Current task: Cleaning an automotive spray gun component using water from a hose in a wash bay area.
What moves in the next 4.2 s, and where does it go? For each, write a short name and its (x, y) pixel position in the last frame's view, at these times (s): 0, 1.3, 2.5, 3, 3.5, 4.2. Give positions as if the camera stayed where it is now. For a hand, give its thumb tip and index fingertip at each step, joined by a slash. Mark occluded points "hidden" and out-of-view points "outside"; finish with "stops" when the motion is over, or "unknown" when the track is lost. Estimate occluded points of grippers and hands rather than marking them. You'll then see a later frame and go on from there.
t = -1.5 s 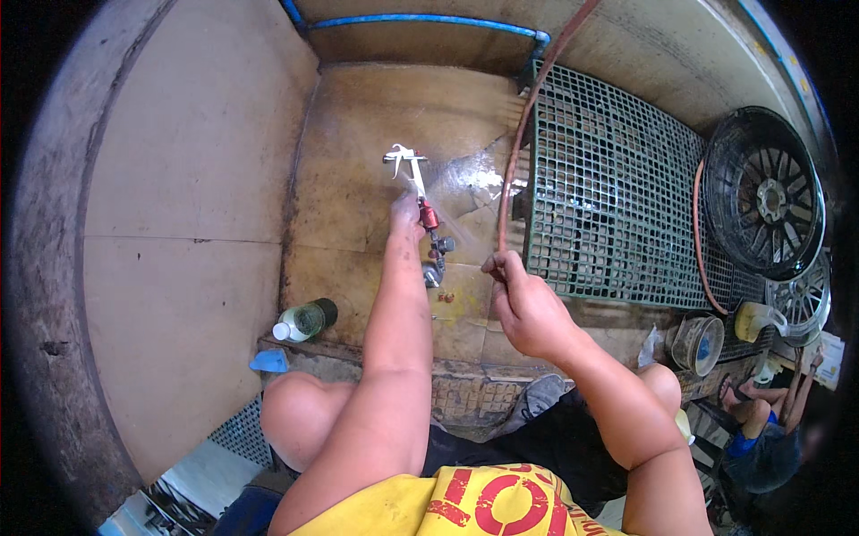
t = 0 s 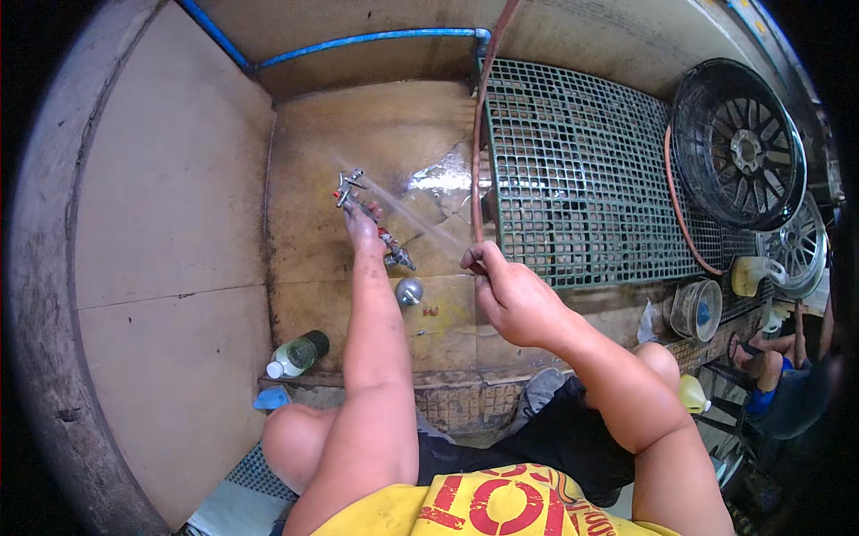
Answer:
right hand: (486, 282)/(477, 260) (473, 304)/(465, 284) (481, 257)/(473, 243) (481, 254)/(475, 242) (475, 269)/(465, 257) (474, 290)/(464, 280)

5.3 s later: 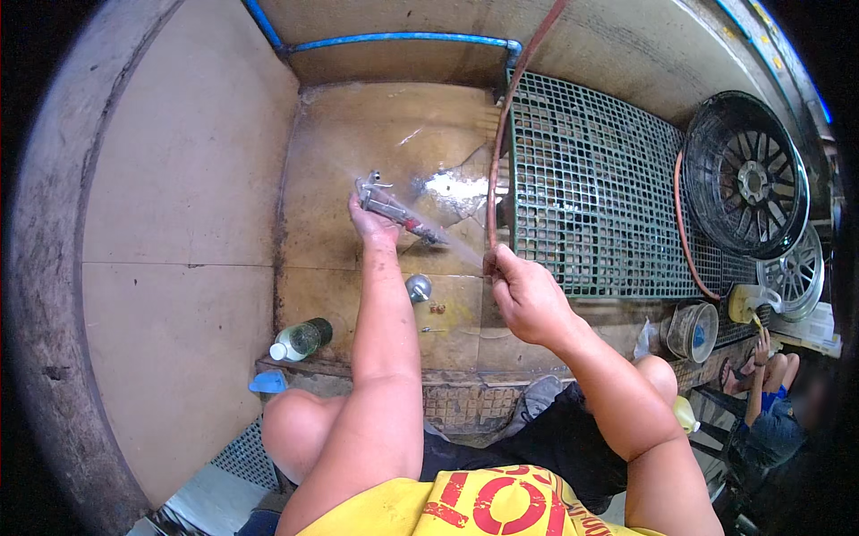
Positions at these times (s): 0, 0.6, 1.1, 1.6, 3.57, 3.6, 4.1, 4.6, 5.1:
silver metal paint cup: (417, 287) (417, 287) (417, 287) (417, 287) (417, 287) (417, 287) (417, 287) (414, 263) (429, 83)
reddish rubber water hose: (493, 188) (503, 191) (500, 190) (500, 192) (497, 206) (500, 209) (504, 214) (530, 224) (554, 200)
left hand: (353, 194)/(377, 180) (364, 192)/(388, 181) (351, 204)/(372, 187) (345, 212)/(361, 194) (348, 202)/(357, 197) (349, 203)/(356, 199) (365, 268)/(359, 256) (388, 247)/(386, 248) (390, 196)/(391, 193)
right hand: (501, 280)/(497, 269) (504, 285)/(498, 276) (511, 279)/(509, 270) (513, 278)/(512, 269) (489, 295)/(489, 283) (496, 287)/(496, 276) (524, 259)/(522, 249) (487, 299)/(482, 288) (490, 279)/(486, 265)

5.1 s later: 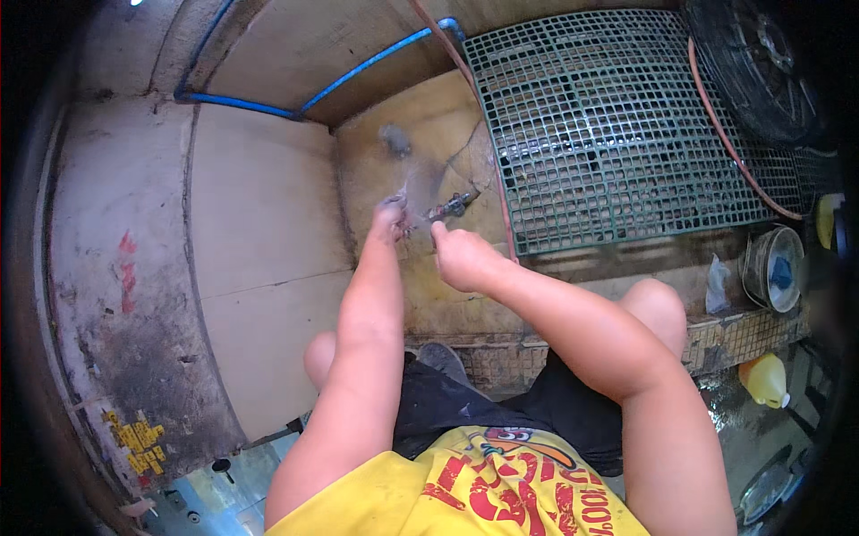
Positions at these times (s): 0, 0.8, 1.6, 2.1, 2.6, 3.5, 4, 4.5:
silver metal paint cup: (395, 139) (395, 139) (395, 139) (395, 139) (410, 88) (402, 199) (386, 209) (418, 181)
reddish rubber water hose: (495, 161) (476, 145) (449, 156) (438, 150) (438, 147) (442, 166) (431, 167) (446, 149)
left hand: (404, 197)/(405, 194) (419, 178)/(423, 175) (423, 145)/(424, 145) (408, 104)/(406, 102) (417, 97)/(420, 98) (391, 201)/(384, 193) (401, 216)/(406, 204) (400, 181)/(400, 177)
right hand: (444, 252)/(443, 240) (511, 172)/(517, 163) (504, 172)/(512, 149) (506, 168)/(505, 150) (503, 167)/(498, 151) (501, 161)/(494, 145) (502, 182)/(503, 165) (443, 199)/(446, 197)

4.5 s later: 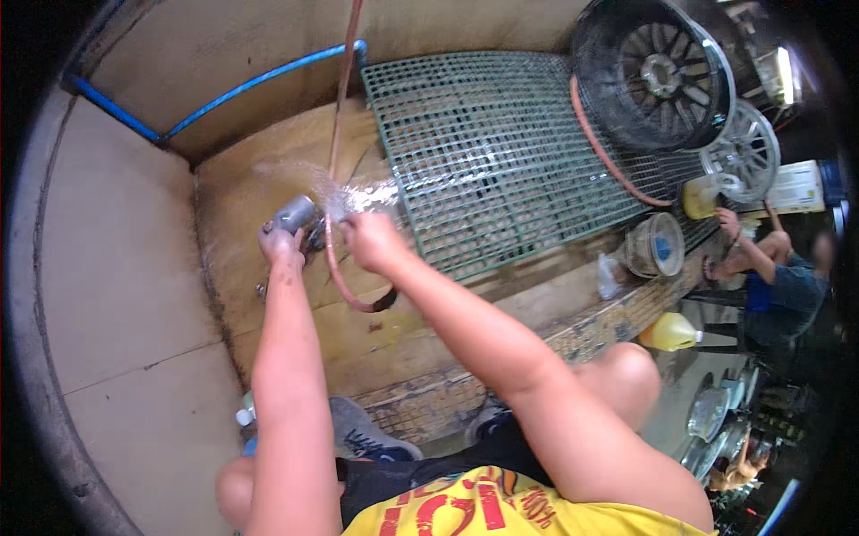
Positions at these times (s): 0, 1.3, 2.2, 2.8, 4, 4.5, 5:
silver metal paint cup: (295, 216) (312, 231) (296, 224) (317, 232) (335, 239) (340, 245) (351, 248)
reddish rubber water hose: (331, 174) (354, 180) (346, 213) (351, 216) stops
left hand: (258, 225)/(256, 221) (331, 228)/(335, 229) (300, 228)/(315, 225) (317, 232)/(334, 226) (351, 239)/(341, 236) (352, 250)/(341, 244) (356, 261)/(352, 254)
right hand: (329, 235)/(329, 233) (387, 265)/(391, 257) (407, 267)/(409, 261) (400, 272)/(401, 259) (417, 262)/(420, 254) (409, 276)/(412, 262) (415, 270)/(418, 258)

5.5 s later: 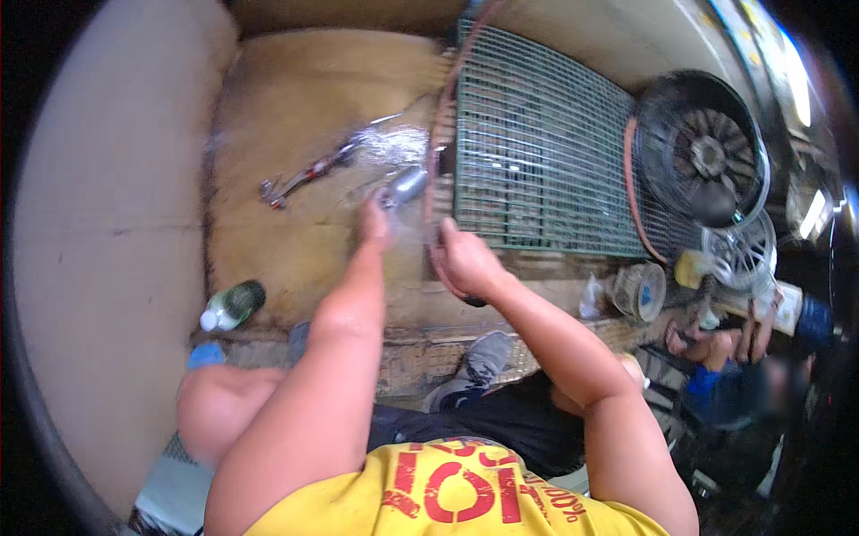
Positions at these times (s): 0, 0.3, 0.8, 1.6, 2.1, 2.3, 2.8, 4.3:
silver metal paint cup: (405, 185) (381, 180) (384, 169) (342, 161) (359, 171) (391, 185) (375, 150) (383, 141)
reddish rubber water hose: (435, 147) (437, 104) (472, 62) (453, 36) (459, 47) (485, 69) (459, 102) (442, 138)
left hand: (383, 204)/(379, 195) (386, 197)/(377, 202) (380, 189)/(381, 196) (343, 183)/(331, 162) (378, 176)/(366, 151) (377, 161)/(388, 169) (359, 133)/(376, 133) (390, 145)/(370, 132)
right hand: (442, 249)/(446, 235) (432, 247)/(437, 230) (433, 247)/(432, 241) (430, 229)/(430, 223) (441, 229)/(436, 219) (452, 220)/(450, 213) (446, 211)/(450, 201) (457, 211)/(465, 201)

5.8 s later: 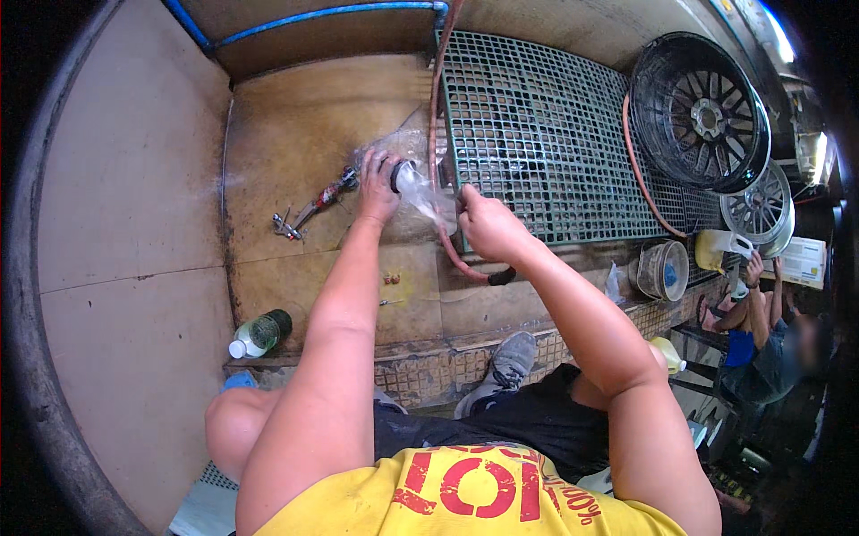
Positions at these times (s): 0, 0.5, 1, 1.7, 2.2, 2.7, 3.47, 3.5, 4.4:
left hand: (395, 182)/(399, 157) (413, 182)/(399, 156) (401, 165)/(401, 164) (404, 182)/(386, 158) (411, 191)/(389, 162) (409, 186)/(393, 160) (396, 161)/(391, 159) (402, 164)/(385, 155) (390, 190)/(400, 164)

